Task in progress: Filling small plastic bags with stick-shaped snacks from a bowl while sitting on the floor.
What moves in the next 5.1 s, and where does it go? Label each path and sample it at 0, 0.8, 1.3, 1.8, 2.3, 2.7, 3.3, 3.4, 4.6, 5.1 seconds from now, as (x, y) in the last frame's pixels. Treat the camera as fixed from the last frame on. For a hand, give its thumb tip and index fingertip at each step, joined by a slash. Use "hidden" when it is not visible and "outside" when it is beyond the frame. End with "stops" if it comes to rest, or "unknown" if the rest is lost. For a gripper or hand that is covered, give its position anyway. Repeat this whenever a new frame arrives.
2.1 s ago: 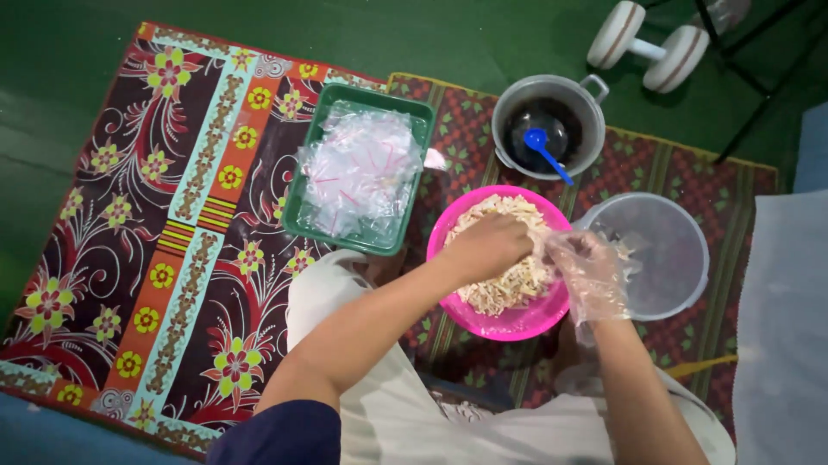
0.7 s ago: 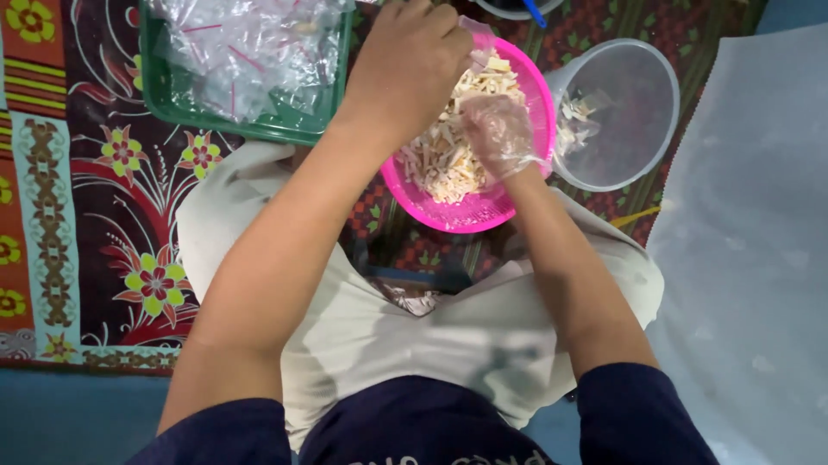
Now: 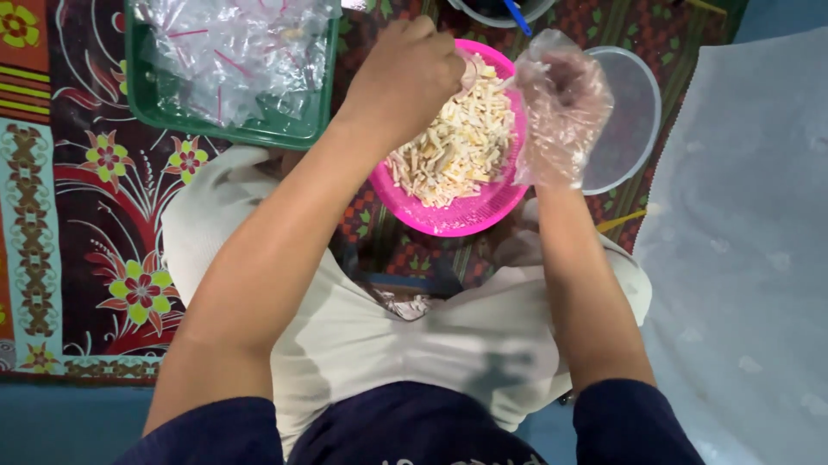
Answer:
small clear plastic zip bag: (463, 75) (454, 67) (450, 69) (455, 78) (458, 75) (450, 68) (447, 76) (453, 85) (493, 118) (484, 140)
left hand: (449, 80)/(446, 75) (435, 80)/(441, 75) (437, 72)/(436, 63) (430, 81)/(434, 86) (427, 77)/(429, 78) (439, 72)/(428, 67) (436, 79)/(426, 82) (437, 92)/(438, 95) (476, 129)/(496, 106) (475, 135)/(481, 137)
right hand: (520, 76)/(540, 59) (443, 121)/(442, 115) (434, 127)/(433, 123) (501, 88)/(501, 68) (500, 90)/(493, 80) (432, 141)/(434, 143) (484, 97)/(487, 87) (500, 98)/(512, 75) (496, 139)/(499, 120) (487, 151)/(489, 133)

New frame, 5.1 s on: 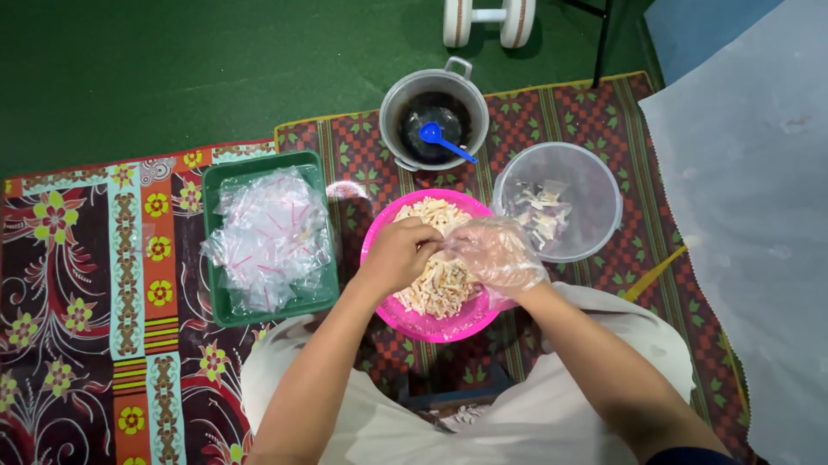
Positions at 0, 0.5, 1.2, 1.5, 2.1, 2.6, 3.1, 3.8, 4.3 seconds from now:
small clear plastic zip bag: (446, 247) (531, 189) hidden hidden hidden hidden hidden hidden hidden
small clear plastic zip bag: hidden hidden hidden hidden (220, 218) (245, 202) (458, 226) (465, 234) (450, 220)
left hand: (438, 246)/(442, 246) (355, 228)/(355, 209) (260, 270)/(273, 246) (261, 258)/(266, 239) (267, 243)/(260, 229) (262, 196)/(260, 200) (455, 236)/(447, 229) (451, 239)/(453, 231) (430, 215)/(432, 213)
right hand: (451, 253)/(450, 241) (552, 193)/(554, 186) (533, 200)/(539, 194) (524, 202)/(533, 199) (536, 176)/(540, 170) (491, 216)/(494, 202) (469, 228)/(471, 221) (470, 237)/(471, 230) (467, 246)/(468, 205)

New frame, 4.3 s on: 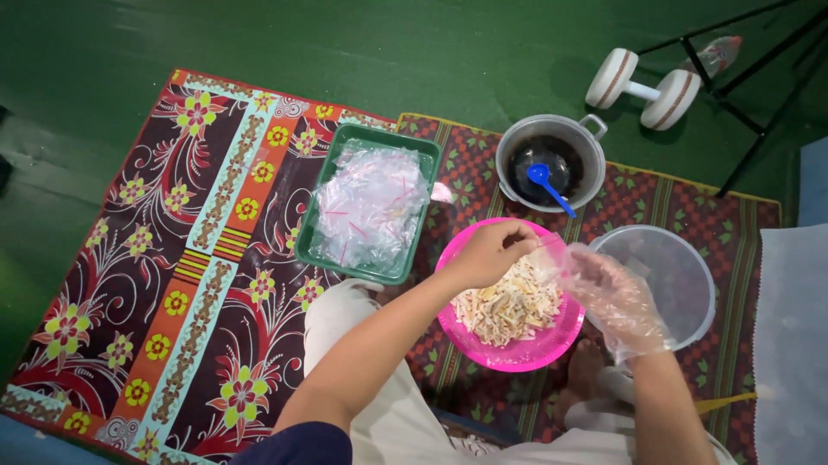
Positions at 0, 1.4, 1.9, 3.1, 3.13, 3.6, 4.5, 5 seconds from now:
small clear plastic zip bag: (550, 258) (546, 274) (538, 277) (514, 232) (514, 232) (508, 237) (506, 249) (516, 251)
left hand: (533, 246)/(534, 245) (537, 284)/(536, 280) (530, 277)/(521, 277) (505, 239)/(504, 234) (505, 239)/(504, 233) (506, 242)/(503, 235) (503, 251)/(501, 246) (509, 254)/(509, 255)
right hand: (558, 288)/(572, 252) (542, 284)/(552, 270) (549, 283)/(551, 282) (548, 291)/(550, 282) (548, 290)/(550, 282) (549, 279)/(557, 288) (557, 277)/(560, 279) (574, 256)/(570, 247)

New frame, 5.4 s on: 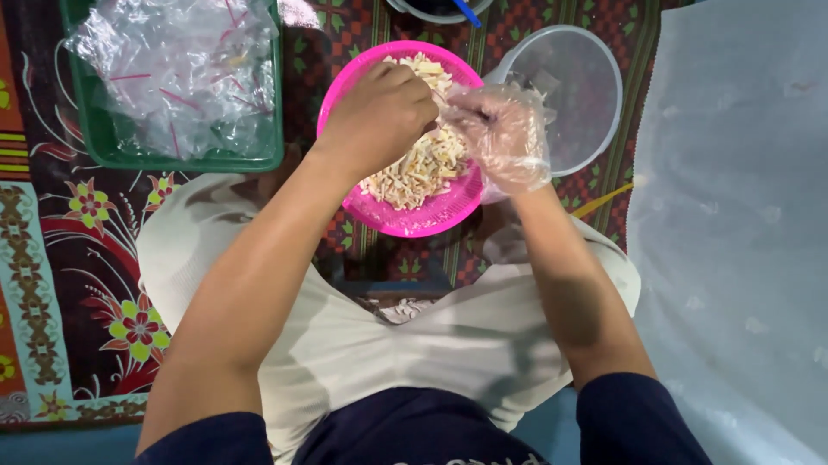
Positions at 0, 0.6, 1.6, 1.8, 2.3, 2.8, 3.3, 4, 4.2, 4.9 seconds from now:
small clear plastic zip bag: (441, 106) (412, 97) (403, 86) (402, 94) (431, 111) (401, 85) (403, 90) (400, 85) (402, 86) (432, 106)
left hand: (426, 123)/(423, 114) (408, 104)/(401, 101) (381, 99)/(390, 100) (381, 99)/(385, 104) (402, 118)/(405, 118) (384, 89)/(386, 90) (376, 99)/(384, 100) (383, 92)/(385, 88) (385, 94)/(391, 100) (418, 112)/(411, 113)
right hand: (451, 119)/(453, 102) (417, 160)/(418, 156) (425, 143)/(421, 140) (463, 98)/(460, 93) (443, 121)/(442, 119) (412, 154)/(404, 137) (396, 171)/(398, 162) (423, 110)/(420, 122) (448, 91)/(450, 77) (440, 106)/(445, 80)

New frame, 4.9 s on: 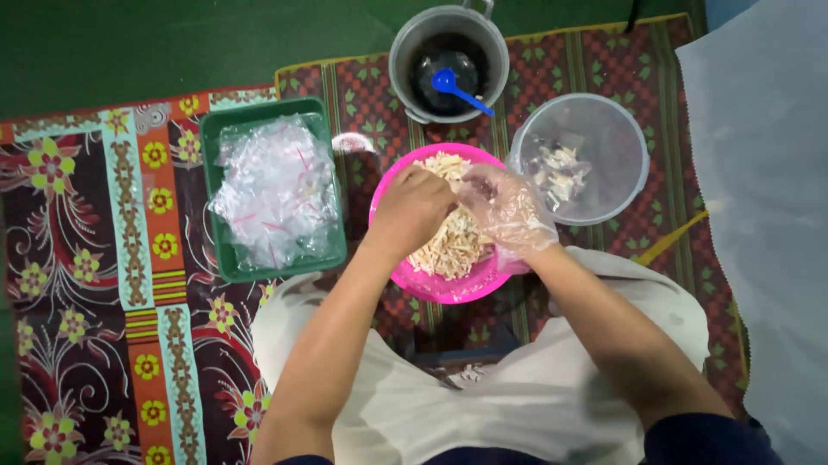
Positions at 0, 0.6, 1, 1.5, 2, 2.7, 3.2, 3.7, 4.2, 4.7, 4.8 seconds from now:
small clear plastic zip bag: (461, 196) (463, 204) (466, 205) (451, 227) (552, 172) hidden hidden hidden hidden hidden hidden
small clear plastic zip bag: hidden hidden hidden hidden hidden hidden (288, 188) (373, 173) (460, 203) (427, 170) (425, 170)
left hand: (451, 203)/(446, 204) (460, 215)/(459, 207) (456, 215)/(459, 199) (450, 191)/(451, 168) (412, 207)/(409, 185) (249, 196)/(250, 185) (297, 215)/(293, 196) (361, 177)/(372, 163) (442, 203)/(442, 199) (407, 172)/(406, 167) (412, 178)/(412, 172)
right hand: (466, 195)/(466, 176) (477, 216)/(475, 198) (465, 220)/(472, 204) (488, 189)/(491, 181) (553, 161)/(557, 163) (563, 154)/(568, 144) (522, 180)/(527, 180) (484, 217)/(495, 158) (468, 216)/(473, 201) (510, 182)/(513, 170) (492, 187)/(498, 174)

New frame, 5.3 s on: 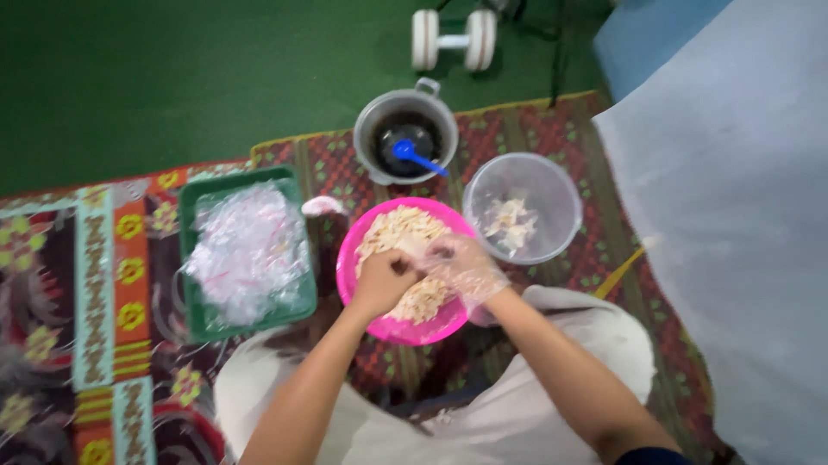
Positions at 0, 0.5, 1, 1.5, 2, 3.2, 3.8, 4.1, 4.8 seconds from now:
small clear plastic zip bag: (418, 256) (425, 250) (418, 250) (418, 258) (435, 267) (400, 259) (394, 253) (390, 250) (382, 247)
left hand: (416, 277)/(413, 271) (420, 261)/(417, 270) (415, 269)/(411, 273) (409, 266)/(404, 268) (406, 283)/(432, 264) (397, 264)/(395, 259) (388, 260)/(385, 257) (388, 259)/(384, 257) (381, 259)/(377, 257)
right hand: (422, 272)/(425, 258) (434, 255)/(431, 256) (421, 261)/(423, 262) (430, 260)/(440, 265) (448, 266)/(451, 270) (438, 283)/(450, 263) (453, 276)/(453, 262) (434, 292)/(435, 280) (447, 277)/(452, 250)

